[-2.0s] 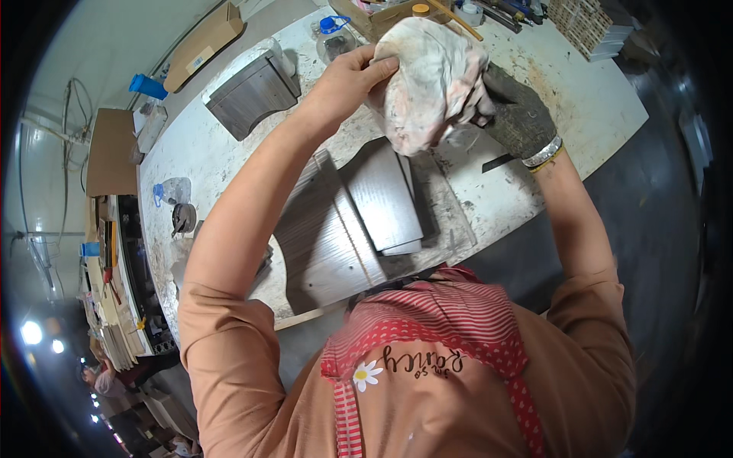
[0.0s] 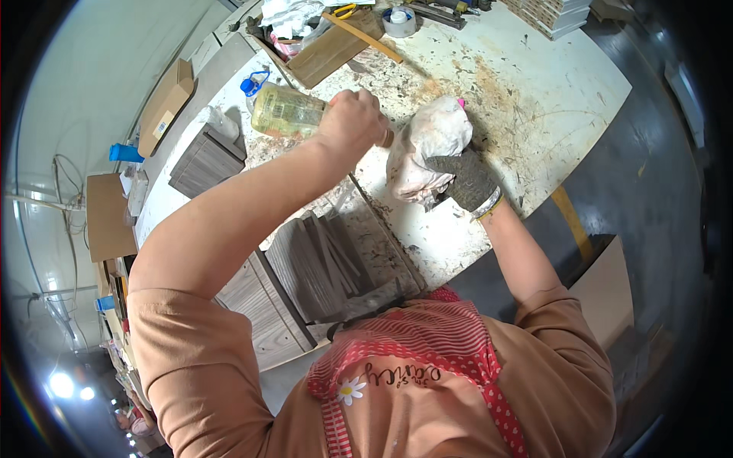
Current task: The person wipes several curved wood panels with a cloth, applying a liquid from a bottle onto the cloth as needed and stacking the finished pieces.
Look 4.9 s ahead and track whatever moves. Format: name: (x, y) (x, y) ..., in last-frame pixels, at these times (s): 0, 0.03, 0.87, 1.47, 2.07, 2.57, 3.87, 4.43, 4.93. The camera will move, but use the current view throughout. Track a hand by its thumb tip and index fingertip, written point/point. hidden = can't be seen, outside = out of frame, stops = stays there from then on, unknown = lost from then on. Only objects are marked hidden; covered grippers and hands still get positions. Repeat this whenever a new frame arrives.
stained white cloth: (426, 149) (427, 149) (431, 162) (327, 184) (333, 254) (285, 189) (319, 216) (437, 288) (297, 267)
plastic bottle with orange cap: (307, 116) (305, 113) (339, 93) stops
curved gray wood panel: (259, 311) (259, 311) (259, 311) (253, 311) (295, 297) (303, 299) (313, 293) (304, 289) (295, 269)
left hand: (351, 136)/(367, 117) (351, 135)/(365, 116) (322, 84)/(295, 57) (259, 210)/(258, 214) (283, 195)/(285, 197) (284, 196)/(286, 198) (282, 189)/(285, 193) (271, 193)/(277, 185) (264, 187)/(263, 187)
right hand: (426, 159)/(430, 135) (426, 159)/(430, 134) (450, 163)/(431, 154) (329, 175)/(324, 163) (310, 255)/(305, 227) (283, 201)/(300, 183) (325, 242)/(326, 214) (433, 295)/(453, 261) (319, 311)/(318, 293)

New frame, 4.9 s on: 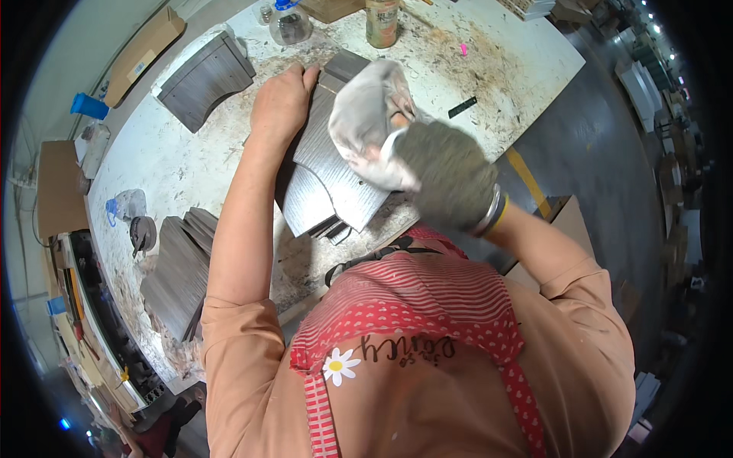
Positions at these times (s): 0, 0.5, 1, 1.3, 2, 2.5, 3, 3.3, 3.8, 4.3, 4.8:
stained white cloth: (372, 124) (366, 133) (500, 146) (488, 147) (489, 120) (420, 19) (308, 94) (302, 81) (291, 164) (501, 89) (456, 46)
curved gray wood panel: (341, 155) (320, 140) (245, 72) (219, 86) (202, 88) stops
curved gray wood panel: (305, 203) (305, 203) (305, 203) (305, 203) (305, 203) (305, 203) (308, 169) (308, 167) (327, 174) (295, 108) (321, 147)
left hand: (317, 64)/(300, 77) (320, 63)/(303, 75) (178, 79)/(188, 77) (167, 97)/(173, 94) (229, 54)/(222, 45) (399, 183)/(388, 158) (366, 206)/(372, 172) (365, 208)/(367, 173) (314, 227)/(280, 181) (210, 124)/(218, 112) (240, 132)/(253, 134)
right hand: (395, 178)/(393, 156) (407, 174)/(396, 153) (506, 137)/(510, 131) (493, 145)/(500, 134) (503, 121)/(506, 104) (441, 23)/(431, 4) (315, 111)/(302, 97) (312, 98)/(295, 89) (347, 149)/(336, 144) (504, 65)/(500, 63) (457, 60)/(440, 44)

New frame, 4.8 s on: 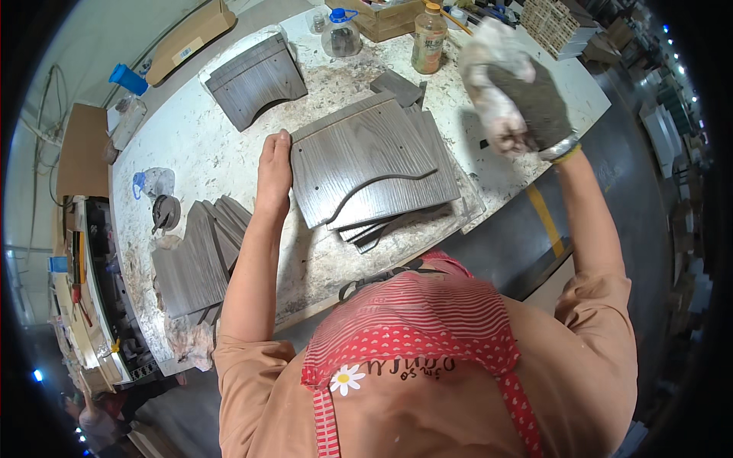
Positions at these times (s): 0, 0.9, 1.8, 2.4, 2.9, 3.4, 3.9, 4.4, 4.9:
stained white cloth: (495, 80) (437, 89) (483, 137) (480, 144) (486, 152) (494, 153) (492, 145) (312, 123) (485, 141)
curved gray wood panel: (361, 158) (370, 158) (258, 92) (270, 77) stops
curved gray wood panel: (395, 195) (395, 195) (395, 195) (395, 195) (381, 172) (324, 111) (336, 129) (355, 142) (371, 146)
left hand: (285, 132)/(296, 136) (302, 140)/(294, 125) (215, 88)/(215, 90) (281, 80)/(274, 75) (378, 227)/(386, 184) (294, 71)/(291, 81) (300, 88)/(304, 102) (326, 103)/(323, 88) (342, 103)/(324, 113)
right hand: (495, 93)/(481, 77) (439, 92)/(442, 88) (488, 117)/(485, 112) (492, 125)/(484, 122) (494, 133)/(488, 125) (503, 128)/(497, 121) (501, 117)/(499, 107) (355, 154)/(355, 142) (478, 137)/(478, 116)

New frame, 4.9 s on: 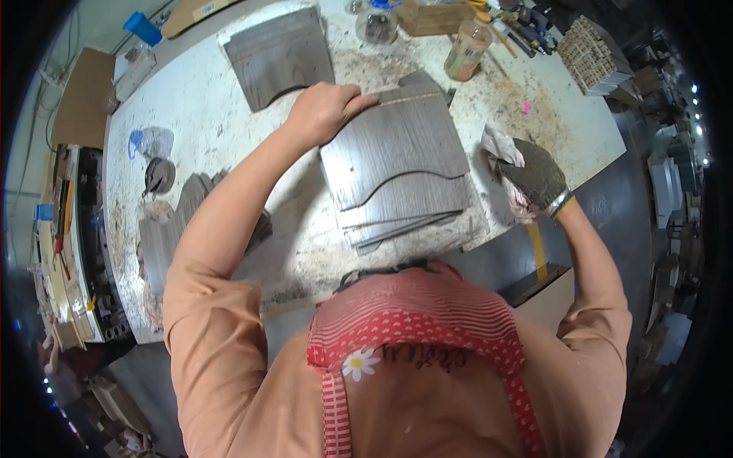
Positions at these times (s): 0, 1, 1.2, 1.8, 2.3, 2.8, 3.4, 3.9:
stained white cloth: (506, 166) (487, 178) (493, 167) (465, 133) (529, 190) (524, 169) (519, 173) (501, 164)
curved gray wood panel: (393, 147) (294, 72) (292, 74) (292, 74) (292, 74) (292, 74) (292, 74) hidden
curved gray wood panel: (403, 197) (403, 197) (403, 197) (403, 197) (403, 197) (409, 174) (360, 121) (290, 96)
left hand: (374, 97)/(351, 102) (273, 52)/(265, 38) (308, 71)/(307, 54) (378, 245)/(362, 182) (407, 242)/(408, 186) (413, 191)/(427, 164) (358, 58)/(357, 75) (290, 54)/(290, 58)
right hand: (501, 161)/(505, 139) (490, 167)/(495, 157) (500, 161)/(503, 151) (467, 156)/(452, 139) (525, 173)/(529, 167) (530, 168)/(530, 156) (530, 165)/(528, 155) (508, 157)/(507, 148)

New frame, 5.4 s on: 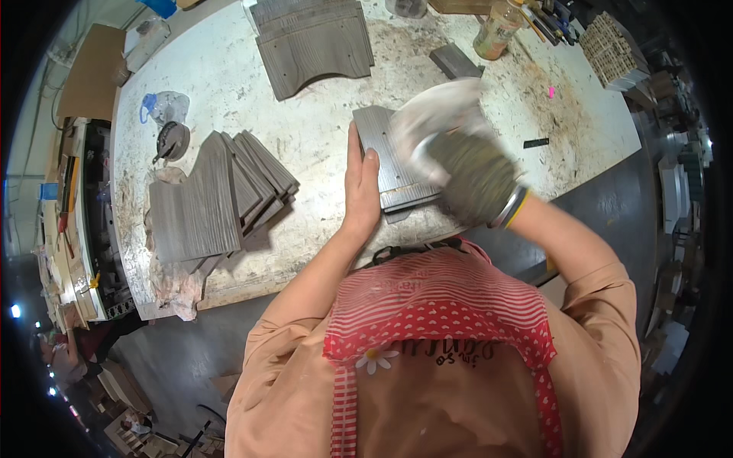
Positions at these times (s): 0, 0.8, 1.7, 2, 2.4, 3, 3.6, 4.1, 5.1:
stained white cloth: (435, 124) (464, 90) (388, 84) (335, 100) (366, 89) (385, 98) (507, 87) (323, 121) (544, 145)
curved gray wood panel: (407, 160) (418, 155) (418, 155) (418, 155) (418, 155) (428, 159) (432, 142) (432, 142) (430, 94)
left hand: (387, 153)/(366, 121) (487, 188)/(490, 150) (475, 172)/(486, 143) (475, 180)/(486, 157) (481, 177)/(491, 148) (397, 154)/(376, 117) (398, 150)/(373, 101) (449, 202)/(460, 179) (377, 67)/(374, 70)
right hand: (448, 155)/(443, 152) (461, 98)/(457, 84) (379, 93)/(388, 90) (349, 108)/(347, 103) (372, 91)/(363, 79) (397, 119)/(382, 101) (498, 68)/(500, 61) (344, 123)/(337, 114) (561, 131)/(558, 117)

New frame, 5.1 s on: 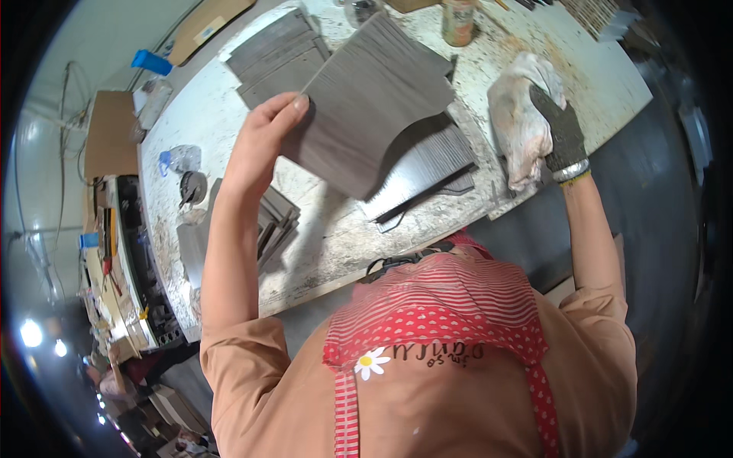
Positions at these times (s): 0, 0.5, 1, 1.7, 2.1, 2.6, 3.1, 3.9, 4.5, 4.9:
stained white cloth: (521, 117) (478, 91) (413, 103) (506, 132) (520, 127) (535, 137) (508, 92) (471, 95) (382, 84) (366, 89)
curved gray wood panel: (364, 105) (371, 150) (366, 158) (374, 166) (387, 158) (326, 60) (332, 67) (295, 91) (299, 95) (291, 91)
left hand: (307, 99)/(315, 99) (324, 155)/(340, 157) (330, 163)/(340, 171) (315, 190)/(321, 157) (331, 165)/(340, 135) (289, 72)/(288, 56) (314, 81)/(314, 59) (321, 65)/(320, 50) (275, 97)/(264, 105) (265, 93)/(251, 99)
right hand: (533, 96)/(530, 82) (474, 107)/(461, 84) (423, 139)/(418, 133) (502, 112)/(501, 92) (524, 114)/(520, 93) (541, 120)/(539, 106) (497, 88)/(498, 67) (474, 77)/(472, 63) (345, 79)/(353, 64) (327, 79)/(336, 63)

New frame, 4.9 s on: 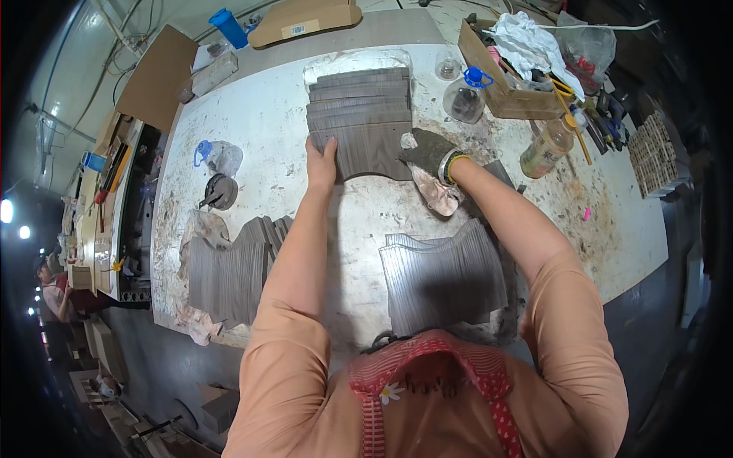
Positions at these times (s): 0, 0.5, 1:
stained white cloth: (431, 181) (541, 207) (522, 236)
left hand: (334, 136)/(315, 131) (365, 204)/(333, 183) (422, 299)/(416, 265)
right hand: (401, 155)/(413, 139) (539, 184)/(540, 167) (500, 214)/(502, 207)

